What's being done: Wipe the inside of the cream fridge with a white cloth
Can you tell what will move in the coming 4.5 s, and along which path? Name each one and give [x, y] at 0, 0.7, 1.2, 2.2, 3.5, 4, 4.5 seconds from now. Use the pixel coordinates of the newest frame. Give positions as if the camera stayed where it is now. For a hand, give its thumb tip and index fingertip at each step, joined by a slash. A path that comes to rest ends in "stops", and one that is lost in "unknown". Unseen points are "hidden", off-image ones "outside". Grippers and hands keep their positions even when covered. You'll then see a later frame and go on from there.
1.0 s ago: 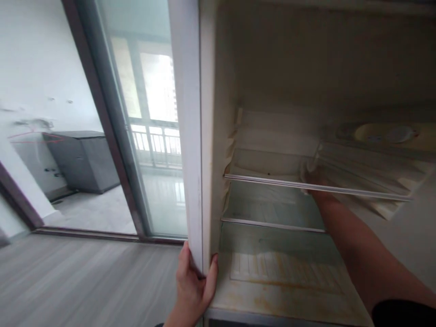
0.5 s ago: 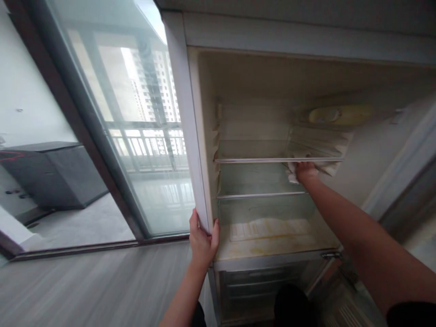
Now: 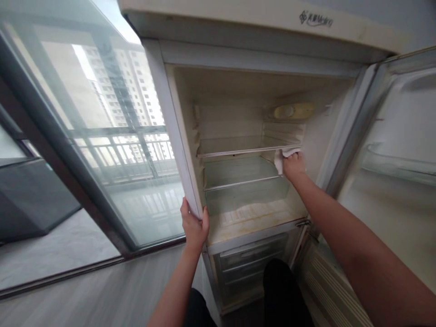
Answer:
white cloth: [282, 161] [253, 186] [252, 186] [236, 183] hidden [234, 169] [251, 171]
right hand: [287, 161]/[285, 159] [253, 187]/[259, 177] [254, 187]/[259, 177] [230, 183]/[241, 174] unknown

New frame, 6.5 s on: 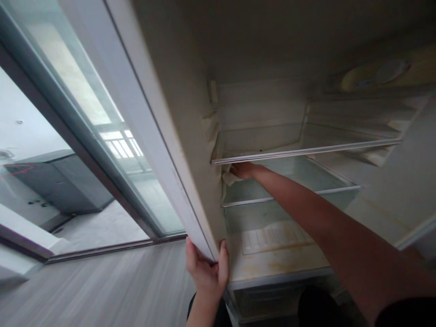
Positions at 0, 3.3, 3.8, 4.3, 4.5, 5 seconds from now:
white cloth: hidden [261, 166] [251, 175] [237, 188] [230, 194] [218, 211]
left hand: [222, 242]/[189, 237] [228, 239]/[197, 224] [225, 239]/[195, 224] [225, 239]/[191, 229] [225, 240]/[189, 235] [227, 243]/[191, 234]

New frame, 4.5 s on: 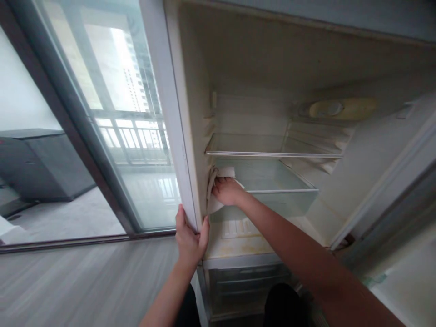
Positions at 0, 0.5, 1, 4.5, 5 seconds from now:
white cloth: [217, 187] [205, 191] [216, 224] hidden [261, 218]
right hand: [212, 189]/[213, 184] [204, 199]/[194, 185] [206, 241]/[198, 232] unknown

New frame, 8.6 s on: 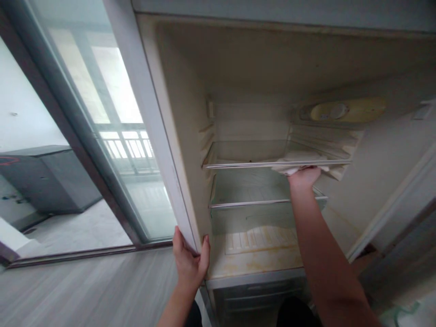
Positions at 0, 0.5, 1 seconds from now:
white cloth: hidden [244, 176] [221, 170]

